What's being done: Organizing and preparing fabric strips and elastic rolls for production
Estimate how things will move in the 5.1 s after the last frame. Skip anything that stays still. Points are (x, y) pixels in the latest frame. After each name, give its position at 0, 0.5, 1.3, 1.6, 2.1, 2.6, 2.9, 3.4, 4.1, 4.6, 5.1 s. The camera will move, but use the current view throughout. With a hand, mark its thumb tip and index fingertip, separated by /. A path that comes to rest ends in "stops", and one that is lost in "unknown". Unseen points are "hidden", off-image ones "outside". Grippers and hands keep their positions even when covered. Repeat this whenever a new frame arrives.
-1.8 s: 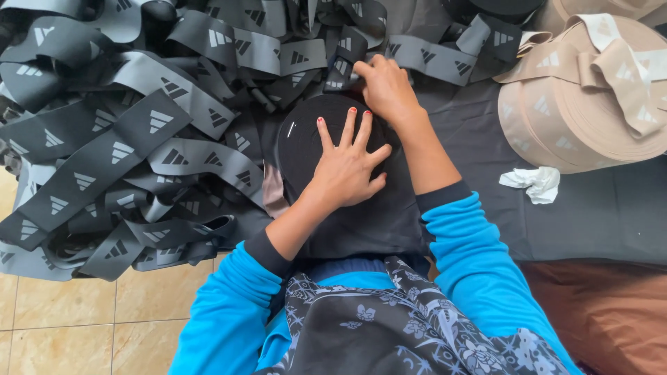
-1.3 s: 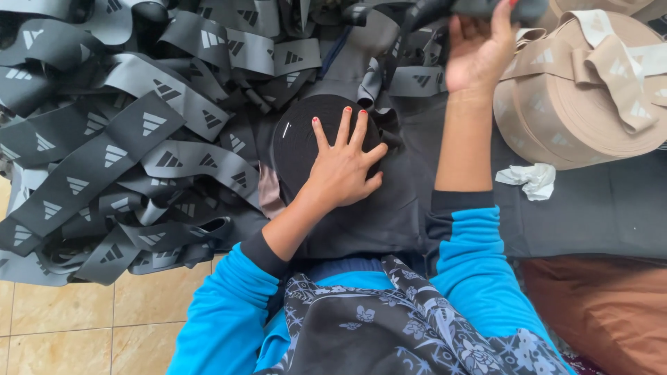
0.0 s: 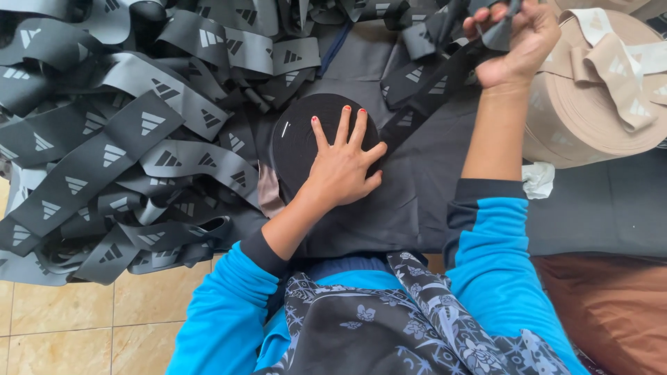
tangled black and grey logo strip: (459, 36) (445, 58) (445, 58) (445, 58) (445, 58) (445, 58) (445, 58) (442, 69) (439, 70) stops
left hand: (377, 176)/(377, 148) (377, 175)/(378, 148) (377, 169)/(380, 155) (379, 169)/(382, 155) (379, 164)/(396, 133) (358, 151)/(346, 107) (363, 156)/(344, 111) (358, 179)/(362, 125) (359, 184)/(361, 119) (382, 181)/(361, 118) (376, 188)/(367, 122)
right hand: (526, 5)/(506, 7) (415, 123)/(403, 92) (393, 122)/(399, 101) (403, 170)/(412, 151) (378, 180)/(386, 156) (376, 158)/(382, 135) (381, 156)/(384, 135) (383, 156)/(383, 137) (383, 154)/(383, 135) (380, 154)/(387, 132) (380, 145)/(381, 133)

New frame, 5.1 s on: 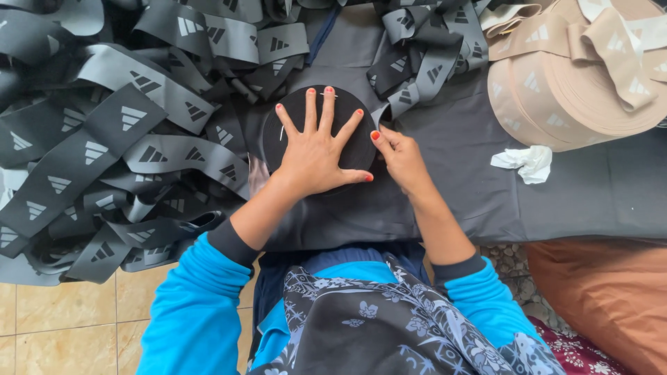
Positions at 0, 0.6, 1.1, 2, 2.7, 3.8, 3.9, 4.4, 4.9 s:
black elastic roll: (318, 139) (319, 138) (314, 136) (313, 137) (313, 137) (306, 125) (305, 125) (306, 125) (313, 130)
left hand: (370, 179)/(358, 112) (374, 167)/(365, 118) (369, 169)/(371, 145) (363, 166)/(370, 147) (364, 163)/(371, 141) (357, 149)/(366, 88) (357, 148)/(366, 88) (359, 141)/(361, 88) (309, 124)/(284, 87)
right hand: (373, 135)/(374, 123) (378, 128)/(378, 116) (385, 119)/(385, 120) (445, 101)/(455, 79) (398, 161)/(392, 158) (370, 159)/(363, 146) (369, 158)/(365, 144) (355, 172)/(358, 152) (358, 169)/(365, 144)

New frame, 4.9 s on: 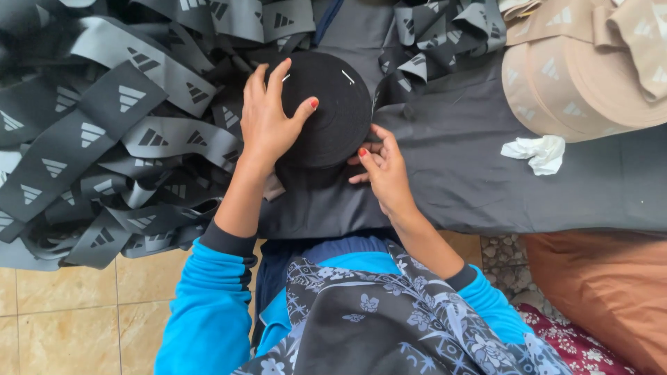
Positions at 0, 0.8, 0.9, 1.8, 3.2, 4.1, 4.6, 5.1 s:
black elastic roll: (315, 109) (358, 108) (376, 109) (343, 105) (350, 129) stops
tangled black and grey logo strip: (443, 36) (443, 36) (443, 36) (443, 36) (392, 34) (417, 29) (415, 30) (440, 17)
left hand: (311, 103)/(284, 62) (345, 115)/(327, 80) (359, 120)/(341, 86) (327, 98)/(330, 70) (315, 98)/(304, 87) stops
right hand: (361, 152)/(369, 126) (404, 125)/(413, 94) (411, 116)/(423, 83) (346, 101)/(355, 55) (356, 31)/(378, 54) (441, 4)/(429, 6) outside outside/(458, 1)

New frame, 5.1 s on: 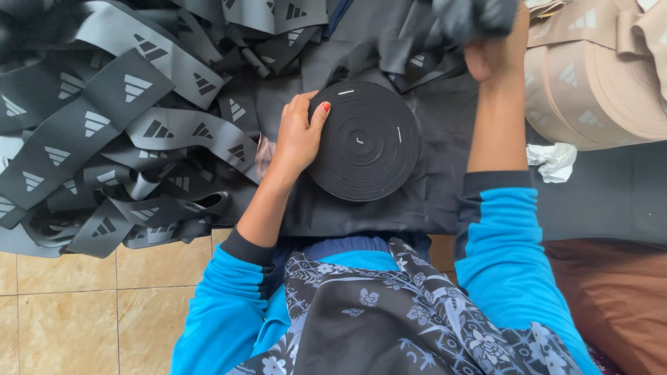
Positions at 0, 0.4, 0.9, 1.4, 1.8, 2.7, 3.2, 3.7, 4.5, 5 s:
tangled black and grey logo strip: (459, 26) (429, 43) (423, 45) (448, 34) (427, 38) (418, 34) (410, 31) stops
left hand: (325, 108)/(319, 94) (323, 108)/(320, 95) (324, 111)/(319, 99) (325, 109)/(320, 96) (323, 111)/(318, 95) (322, 111)/(319, 97) (320, 111)/(318, 97) (319, 111)/(299, 81) (303, 107)/(319, 97) (306, 105)/(321, 89)
right hand: outside/(478, 11) (510, 40)/(490, 28) (419, 17)/(417, 6) outside/(520, 17) (426, 12)/outside unknown

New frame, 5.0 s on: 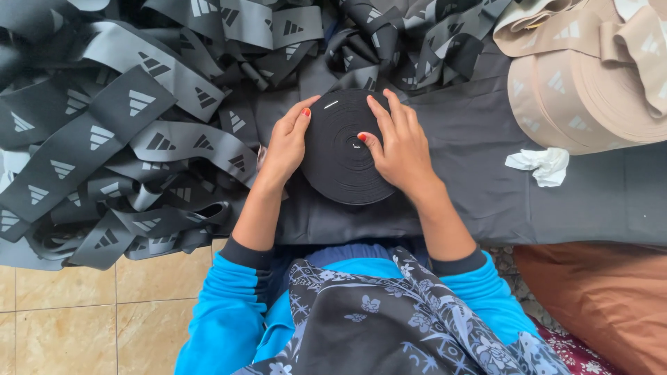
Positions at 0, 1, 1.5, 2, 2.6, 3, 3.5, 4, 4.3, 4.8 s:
left hand: (307, 112)/(322, 96) (316, 103)/(333, 92) stops
right hand: (359, 134)/(369, 97) (356, 135)/(379, 97) (352, 135)/(353, 89) (350, 135)/(368, 95) (352, 140)/(349, 101) (362, 136)/(379, 93) (354, 143)/(363, 99) (356, 137)/(372, 96) (350, 141)/(360, 97) (348, 116)/(349, 73)

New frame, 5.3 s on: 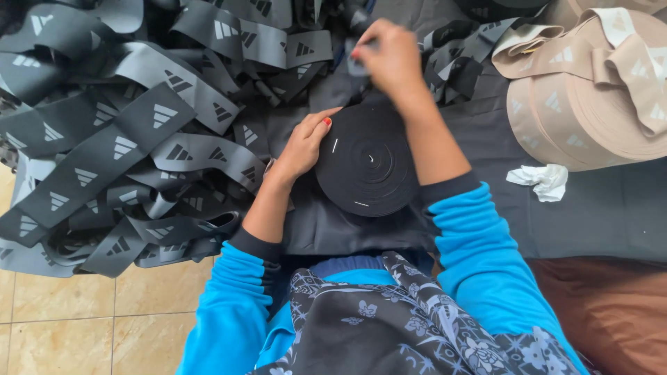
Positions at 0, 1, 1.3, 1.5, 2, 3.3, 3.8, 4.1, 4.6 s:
tangled black and grey logo strip: (412, 54) (435, 73) (431, 69) (431, 64) (471, 34) (396, 40) (419, 40) stops
right hand: (364, 54)/(366, 48) (458, 62)/(477, 31) (392, 80)/(410, 43) (406, 81)/(416, 59) (505, 42)/(501, 15) (412, 53)/(411, 32) (451, 50)/(489, 29) (360, 76)/(389, 38) (457, 43)/(450, 34)

